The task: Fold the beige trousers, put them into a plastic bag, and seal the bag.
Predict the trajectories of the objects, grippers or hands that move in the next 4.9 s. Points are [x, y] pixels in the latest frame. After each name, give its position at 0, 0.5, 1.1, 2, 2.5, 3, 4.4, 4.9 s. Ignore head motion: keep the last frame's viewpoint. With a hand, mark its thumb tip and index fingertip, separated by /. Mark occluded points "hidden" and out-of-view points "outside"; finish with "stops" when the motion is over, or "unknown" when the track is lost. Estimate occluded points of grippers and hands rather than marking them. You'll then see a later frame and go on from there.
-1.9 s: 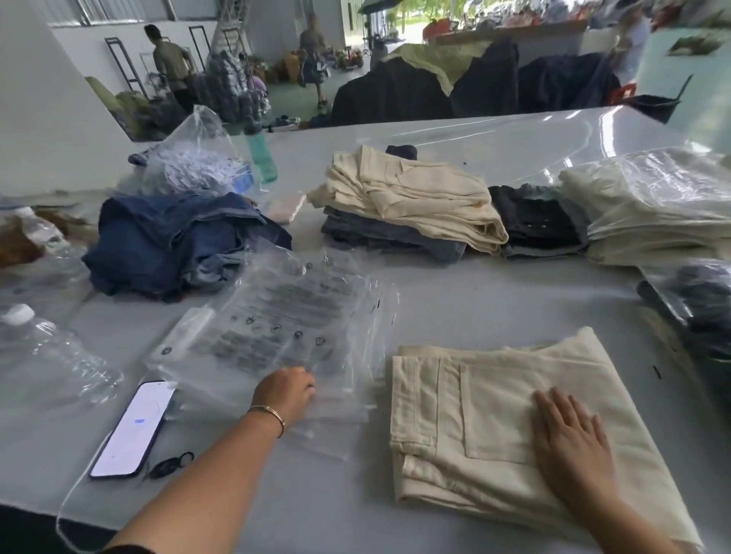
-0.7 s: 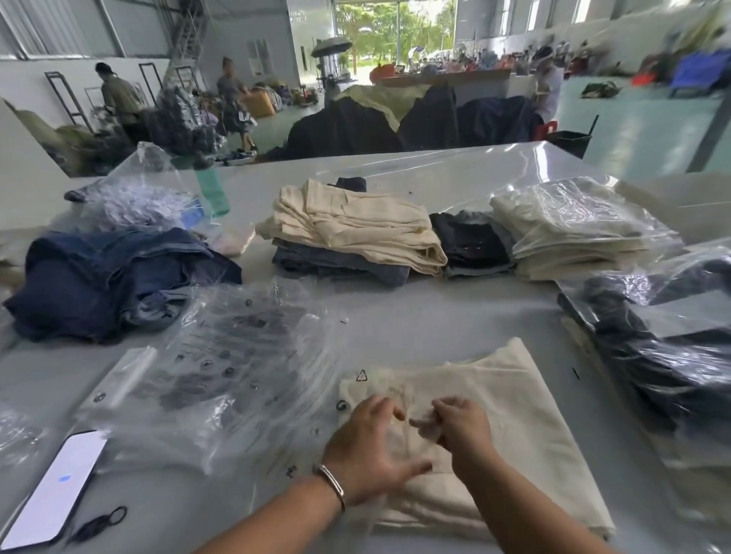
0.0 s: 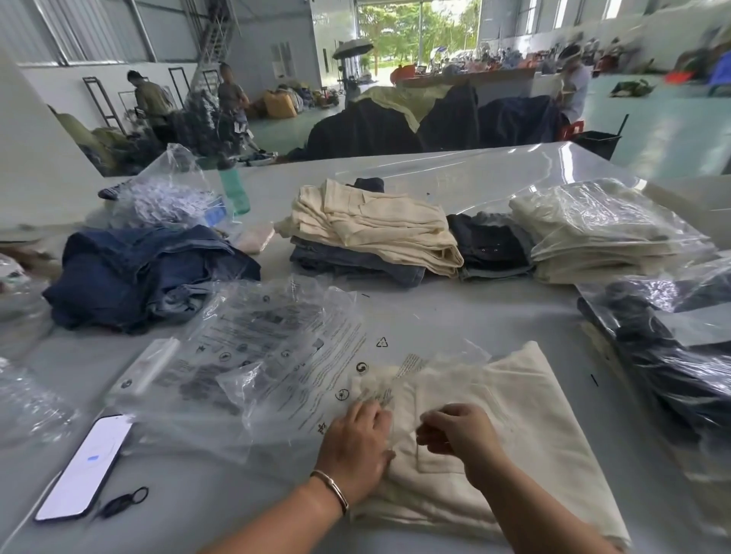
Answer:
beige trousers: [491, 440] [491, 440] [491, 440] [528, 423] [528, 416] [543, 421] [599, 331] [472, 426]
clear plastic bag: [337, 383] [327, 376] [342, 344] [378, 362] [368, 362] [365, 339] [356, 364] [350, 349]
left hand: [397, 453]/[390, 417] [362, 384]/[367, 399] [364, 308]/[355, 330] [390, 333]/[386, 348] [399, 342]/[394, 361] [346, 307]/[348, 324] [374, 355]/[381, 364] [369, 326]/[383, 330]
right hand: [424, 419]/[422, 426] [432, 408]/[438, 421] [528, 446]/[579, 419] [560, 373]/[605, 343] [551, 438]/[594, 437] [597, 414]/[584, 346] [581, 341]/[581, 334] [522, 464]/[481, 425]

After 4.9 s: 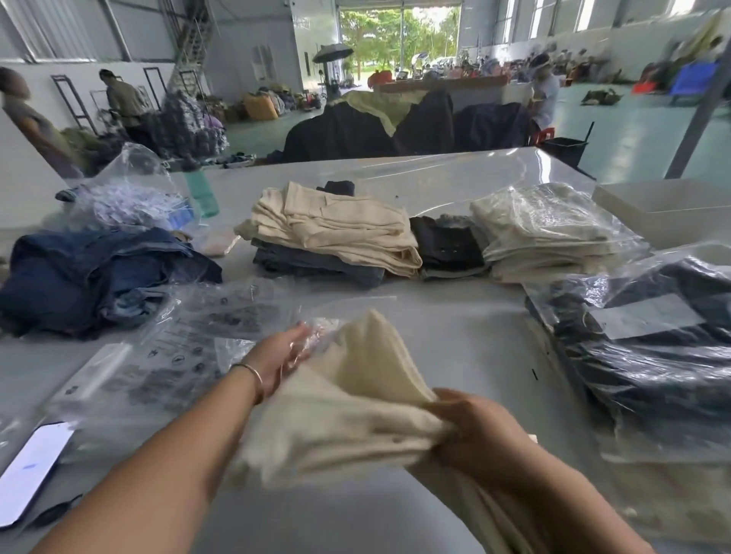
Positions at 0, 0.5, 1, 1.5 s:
beige trousers: [383, 417] [411, 407] [426, 384] [423, 404]
clear plastic bag: [291, 348] [336, 351] [369, 320] [396, 347]
left hand: [311, 325]/[325, 329] [341, 347]/[351, 327] [317, 395]/[318, 382] [338, 353]/[340, 339]
right hand: [435, 452]/[404, 418] [430, 420]/[413, 390] [436, 402]/[431, 387] [427, 410]/[420, 387]

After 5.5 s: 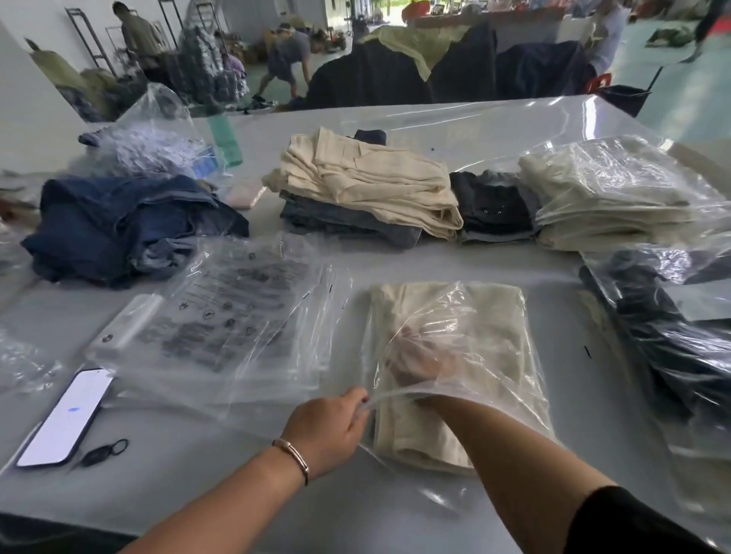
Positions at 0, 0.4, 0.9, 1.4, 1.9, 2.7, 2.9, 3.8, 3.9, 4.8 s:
beige trousers: [457, 368] [459, 386] [459, 386] [459, 386] [459, 386] [459, 386] [459, 386] [474, 362] [506, 343] outside
clear plastic bag: [455, 383] [456, 382] [455, 436] [465, 440] [443, 454] [450, 456] [461, 456] [500, 357] [549, 332] outside
left hand: [368, 403]/[366, 391] [354, 452]/[360, 404] [351, 501]/[347, 499] [325, 506]/[320, 494] [326, 502]/[318, 526] [318, 494]/[308, 515] [318, 499]/[307, 518] [423, 363]/[429, 367] [460, 329]/[464, 333] [667, 339]/[653, 342]
right hand: [408, 353]/[408, 348] [407, 400]/[415, 365] [526, 520]/[532, 468] outside [312, 513]/[310, 531] outside outside [552, 382]/[542, 336] [604, 341]/[588, 289] outside

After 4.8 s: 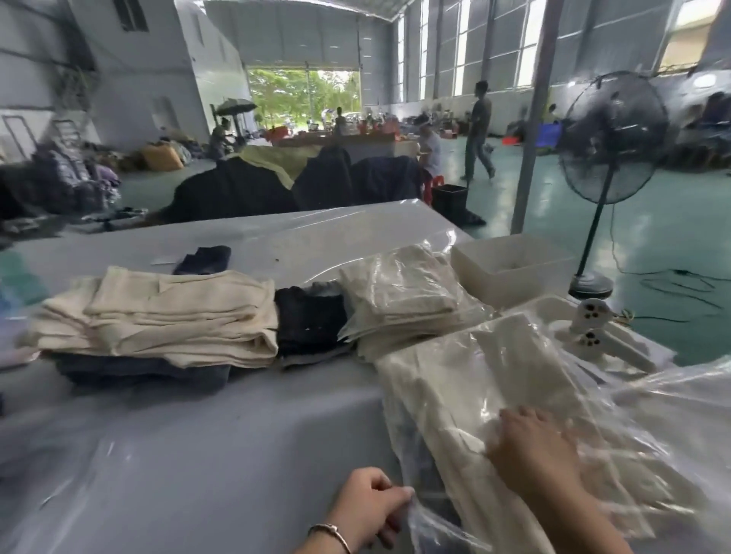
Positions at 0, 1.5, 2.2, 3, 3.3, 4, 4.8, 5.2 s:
beige trousers: [525, 423] [521, 408] stops
beige trousers: [166, 303] [165, 264] [186, 538] outside outside outside outside outside
left hand: [411, 486]/[394, 499] [141, 257]/[148, 267] [274, 463]/[277, 448] outside outside outside outside outside/[312, 546]
right hand: [493, 432]/[492, 417] [161, 318]/[182, 322] outside outside outside [275, 481]/[271, 495] outside outside

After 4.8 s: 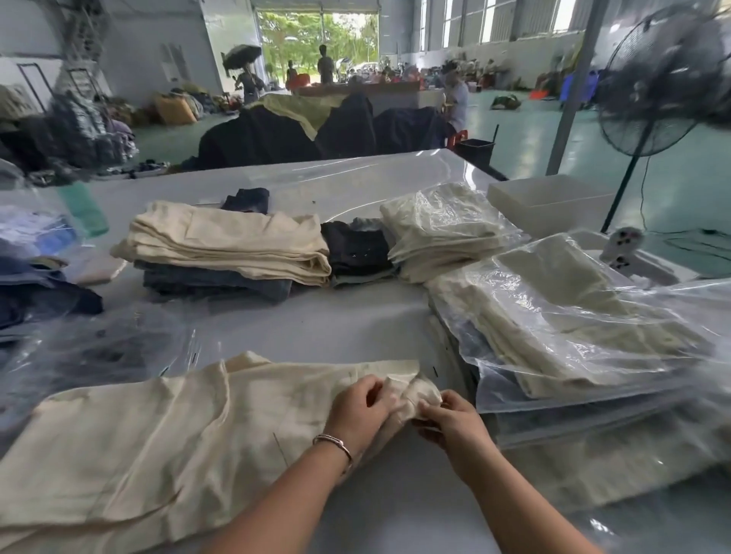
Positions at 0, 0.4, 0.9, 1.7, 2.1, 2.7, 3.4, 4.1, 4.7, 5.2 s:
beige trousers: [211, 445] [207, 441] [219, 446] [223, 444] [250, 423] [250, 443] [256, 428] [249, 431] [265, 410] [265, 413]
left hand: [394, 389]/[388, 397] [406, 383]/[403, 375] [404, 392]/[399, 388] [425, 431]/[415, 402] [329, 461]/[338, 396] [331, 531]/[331, 470] [224, 456]/[254, 413] [171, 520]/[189, 426] [46, 476]/[78, 449] [81, 413]/[103, 401]
right hand: [416, 404]/[421, 404] [401, 389]/[400, 395] [425, 415]/[419, 402] [406, 391]/[417, 403] [426, 351]/[440, 320] [452, 386]/[440, 371] [458, 419]/[443, 404] [434, 424]/[436, 422] [283, 437]/[290, 428] [305, 397]/[296, 397]

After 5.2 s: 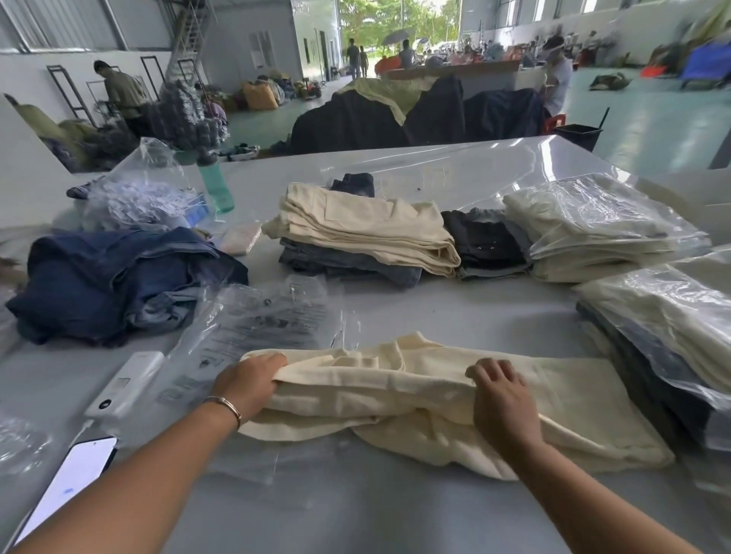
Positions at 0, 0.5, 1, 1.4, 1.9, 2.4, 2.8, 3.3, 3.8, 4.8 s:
beige trousers: [440, 400] [437, 392] [423, 435] [440, 431] [457, 416] [457, 406] [463, 402] [472, 417] [439, 422] [416, 392]
left hand: [274, 373]/[286, 365] [257, 348]/[273, 333] [211, 405]/[221, 385] [262, 455]/[232, 404] [319, 411]/[314, 411] [277, 377]/[282, 387] [331, 380]/[326, 381] [370, 395]/[345, 357] [324, 406]/[325, 408] [432, 514]/[414, 451]
right hand: [482, 390]/[472, 389] [419, 437]/[417, 430] [432, 535]/[428, 512] [412, 488]/[409, 427] [458, 456]/[470, 400] [488, 433]/[498, 412] [449, 472]/[435, 390] [382, 399]/[365, 380] [407, 440]/[386, 423] [420, 198]/[416, 172]

